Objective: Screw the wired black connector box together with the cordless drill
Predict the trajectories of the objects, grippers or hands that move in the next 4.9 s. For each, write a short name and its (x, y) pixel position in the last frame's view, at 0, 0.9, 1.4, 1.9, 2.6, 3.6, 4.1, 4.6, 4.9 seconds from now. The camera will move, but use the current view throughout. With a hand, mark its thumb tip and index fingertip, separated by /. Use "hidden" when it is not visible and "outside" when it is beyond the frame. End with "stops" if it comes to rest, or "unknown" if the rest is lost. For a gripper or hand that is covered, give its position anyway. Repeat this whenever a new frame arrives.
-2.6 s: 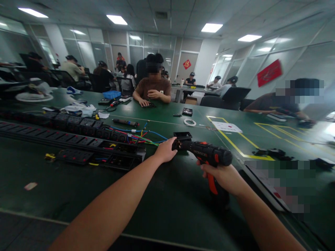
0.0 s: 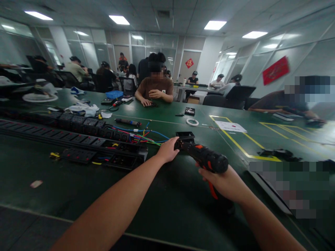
black and orange cordless drill: (212, 167) (211, 166) (211, 166) (210, 166) (211, 170) (225, 167) (220, 165) (217, 166) (216, 167)
right hand: (200, 169)/(197, 166) (199, 167)/(197, 165) (199, 168)/(198, 169) (198, 168)/(198, 169) (199, 171)/(197, 167) (212, 171)/(208, 165) (207, 168)/(204, 163) (204, 170)/(201, 165) (204, 171)/(201, 166)

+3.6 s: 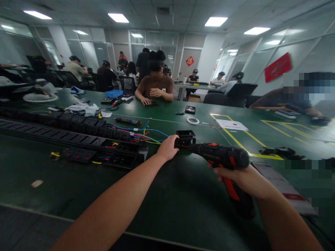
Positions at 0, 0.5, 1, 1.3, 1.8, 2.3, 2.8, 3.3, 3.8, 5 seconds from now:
black and orange cordless drill: (227, 165) (221, 163) (218, 165) (218, 166) (217, 165) (214, 166) (214, 164) (216, 164) (215, 164) (219, 162)
right hand: (214, 170)/(210, 164) (208, 167)/(205, 162) (206, 169)/(202, 164) (206, 169)/(202, 165) (206, 170)/(202, 165) (202, 169)/(202, 169) (203, 168)/(202, 167) (203, 167)/(205, 168) (203, 167)/(205, 169) (206, 163)/(205, 163)

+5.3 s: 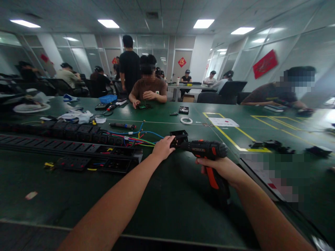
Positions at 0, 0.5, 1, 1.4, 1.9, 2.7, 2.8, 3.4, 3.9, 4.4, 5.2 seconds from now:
left hand: (175, 149)/(176, 136) (171, 142)/(175, 136) stops
right hand: (197, 160)/(197, 161) (197, 162)/(196, 161) (197, 162)/(196, 162) (198, 162)/(198, 162) (197, 162)/(199, 165) (196, 162)/(202, 167) (197, 162)/(201, 166) (198, 161)/(201, 165) (199, 161)/(198, 162) (194, 163)/(196, 165) (193, 163)/(198, 168)

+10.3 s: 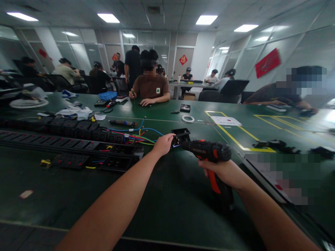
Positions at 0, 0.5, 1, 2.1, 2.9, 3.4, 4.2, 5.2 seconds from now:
right hand: (198, 163)/(204, 171) (198, 162)/(198, 163) (198, 163)/(198, 164) (198, 163)/(202, 168) (197, 163)/(201, 168) (198, 163)/(202, 169) (198, 163)/(198, 165) (197, 163)/(199, 166)

